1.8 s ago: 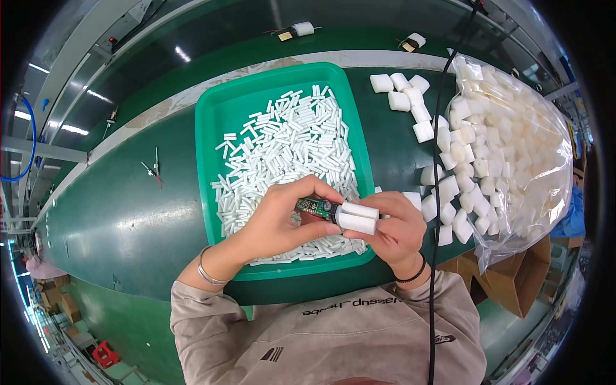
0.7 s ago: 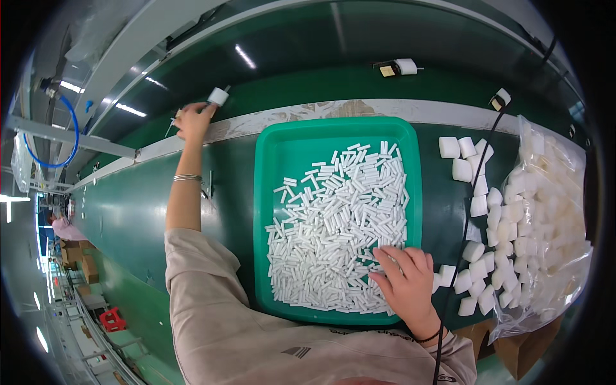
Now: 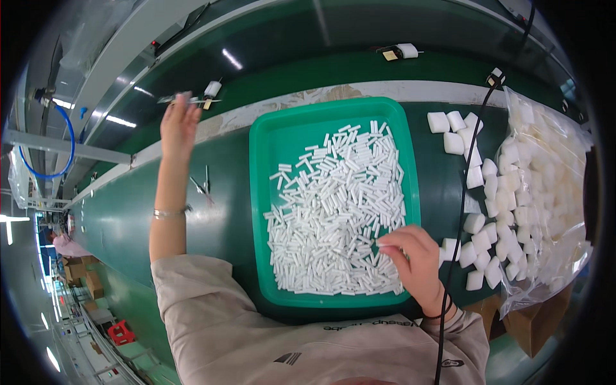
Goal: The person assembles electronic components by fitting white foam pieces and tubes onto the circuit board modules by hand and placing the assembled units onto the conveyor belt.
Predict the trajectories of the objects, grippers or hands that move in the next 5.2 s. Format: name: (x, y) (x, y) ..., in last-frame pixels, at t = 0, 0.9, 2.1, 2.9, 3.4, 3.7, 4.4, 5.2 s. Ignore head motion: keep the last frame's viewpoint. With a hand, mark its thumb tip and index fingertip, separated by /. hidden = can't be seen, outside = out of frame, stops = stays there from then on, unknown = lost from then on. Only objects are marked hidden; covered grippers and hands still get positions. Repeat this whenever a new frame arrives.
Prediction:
circuit board module: (176, 99) (348, 250) (342, 241) (344, 255) (349, 261) (332, 234) (243, 211) (153, 181)
white foam piece: (474, 222) (474, 222) (449, 217) (388, 263) (385, 271) (374, 238) (260, 212) (148, 180)
small white tube: (381, 244) (390, 247) (392, 238) hidden hidden hidden hidden hidden
left hand: (179, 100)/(183, 96) (370, 268)/(360, 236) (363, 255)/(360, 227) (367, 270)/(362, 242) (369, 277)/(368, 252) (355, 238)/(354, 217) (178, 105)/(152, 104) (318, 349)/(328, 326)
right hand: (382, 250)/(388, 241) (394, 249)/(400, 241) (450, 222)/(460, 197) (381, 269)/(396, 252) (386, 268)/(393, 255) (378, 269)/(422, 225) (380, 249)/(377, 232) (385, 246)/(382, 234)

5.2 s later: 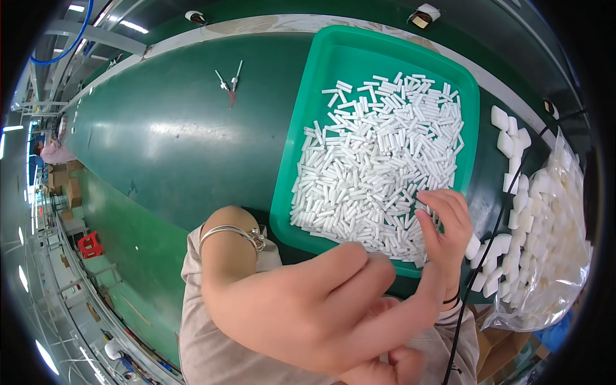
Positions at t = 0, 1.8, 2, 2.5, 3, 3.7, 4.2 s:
circuit board module: (199, 19) (223, 12) (228, 9) outside stops
white foam piece: (192, 15) (233, 1) outside outside stops
small white tube: hidden hidden hidden hidden hidden (407, 210) (423, 212)
left hand: (381, 323)/(398, 291) (222, 18)/outside (227, 15)/outside (425, 146)/(448, 95) (471, 271)/(453, 313) (434, 318)/(443, 295) (447, 304)/(470, 220)
right hand: (422, 212)/(426, 198) (420, 211)/(426, 203) (421, 211)/(427, 203) (407, 220)/(416, 194) (415, 217)/(422, 212) (414, 216)/(418, 211) (424, 216)/(426, 211)

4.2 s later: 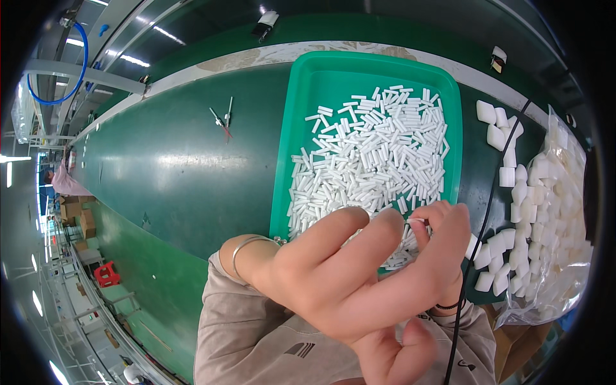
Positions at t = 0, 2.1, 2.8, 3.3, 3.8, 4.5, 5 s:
circuit board module: hidden (147, 76) (147, 76) (175, 65) (195, 39) (377, 178) (384, 200)
small white tube: (416, 220) (405, 227) (410, 221) (419, 223) (410, 221) (456, 218) (447, 219)
right hand: (418, 224)/(419, 220) (403, 230)/(414, 229) (411, 225)/(416, 221) (417, 227)/(422, 222) (413, 222)/(417, 215) (450, 217)/(454, 209) (440, 221)/(446, 214)

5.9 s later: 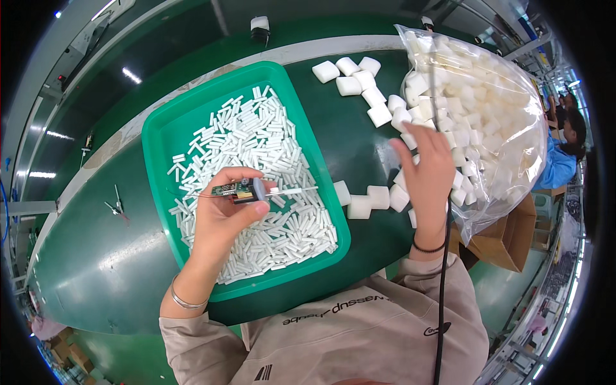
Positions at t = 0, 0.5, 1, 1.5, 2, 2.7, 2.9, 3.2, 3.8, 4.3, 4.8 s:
circuit board module: (239, 191) (230, 199) (228, 201) (254, 216) (262, 216) (76, 138) (76, 144) (82, 142) stops
circuit board module: (88, 142) (88, 142) (88, 142) (88, 142) (88, 142) (88, 142) (88, 142) (126, 88) (213, 170) (229, 183) (260, 216)
white foam piece: (389, 128) (377, 136) (275, 201) (297, 208) (301, 213) (80, 127) (79, 132) (84, 127) stops
small white tube: (290, 191) (289, 184) (300, 190) (308, 206) hidden hidden hidden hidden hidden hidden hidden
left hand: (268, 204)/(258, 177) (266, 209)/(252, 179) (266, 215)/(255, 182) (280, 228)/(271, 198) (284, 227)/(281, 200) (86, 137)/(81, 144) (89, 130)/(58, 159) (146, 105)/(129, 104) (244, 183)/(239, 154) (267, 203)/(249, 170) (293, 228)/(279, 194)
right hand: (395, 144)/(410, 123) (386, 139)/(386, 113) (291, 210)/(290, 183) (312, 217)/(334, 185) (293, 235)/(312, 216) (285, 226)/(277, 198) (285, 224)/(282, 208) (292, 222)/(289, 211) (311, 181)/(305, 167) (309, 194)/(305, 178) (309, 200)/(309, 190)

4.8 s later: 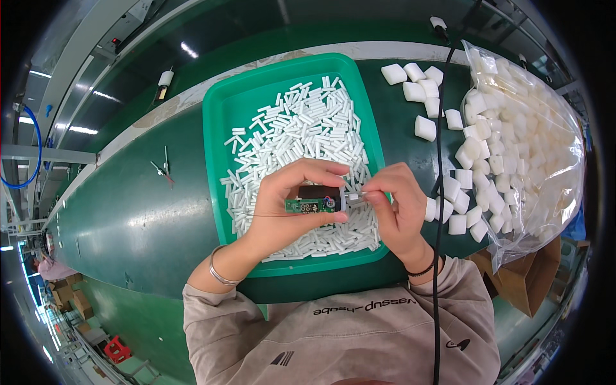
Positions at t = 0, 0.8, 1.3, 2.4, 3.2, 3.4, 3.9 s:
circuit board module: (314, 201) (310, 180) (280, 184) (291, 183) (303, 195) (304, 198) (310, 204)
white foam piece: (425, 128) (425, 128) (398, 138) (361, 176) (360, 193) (359, 201) (360, 206)
small white tube: (364, 195) (358, 185) (354, 169) (358, 171) (364, 192) hidden hidden
left hand: (346, 218)/(339, 182) (337, 186)/(327, 172) (319, 181)/(311, 158) (330, 197)/(318, 162) (335, 211)/(329, 176) (339, 214)/(334, 180) (343, 216)/(342, 188)
right hand: (363, 194)/(367, 185) (372, 182)/(377, 166) (393, 144)/(394, 126) (364, 183)/(364, 147) (361, 203)/(378, 172) (354, 218)/(382, 192) (350, 218)/(389, 200)

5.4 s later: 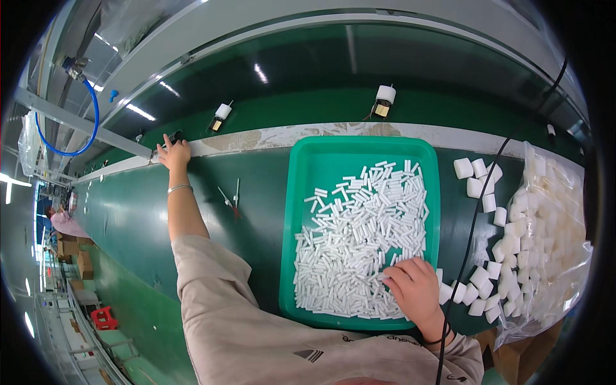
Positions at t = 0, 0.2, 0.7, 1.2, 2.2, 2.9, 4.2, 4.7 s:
circuit board module: (174, 139) (177, 137) (208, 107) (390, 252) (376, 256) (360, 271) (388, 279) (389, 291)
white foam piece: (475, 188) (475, 188) (475, 188) (475, 188) (475, 188) (474, 187) (405, 269) (403, 289)
small white tube: (384, 277) (385, 275) (397, 273) (412, 270) (397, 245) (395, 232) (408, 270) hidden
left hand: (185, 141)/(180, 141) (185, 142)/(178, 140) (230, 122)/(218, 113) (381, 257)/(378, 221) (381, 257)/(375, 227) (377, 240)/(373, 212) (384, 282)/(385, 257) (385, 299)/(394, 274)
right hand: (390, 282)/(391, 274) (390, 281)/(393, 273) (394, 280)/(387, 266) (410, 277)/(415, 267) (409, 273)/(413, 268) (468, 201)/(471, 192) (406, 278)/(421, 261) (390, 301)/(408, 293)

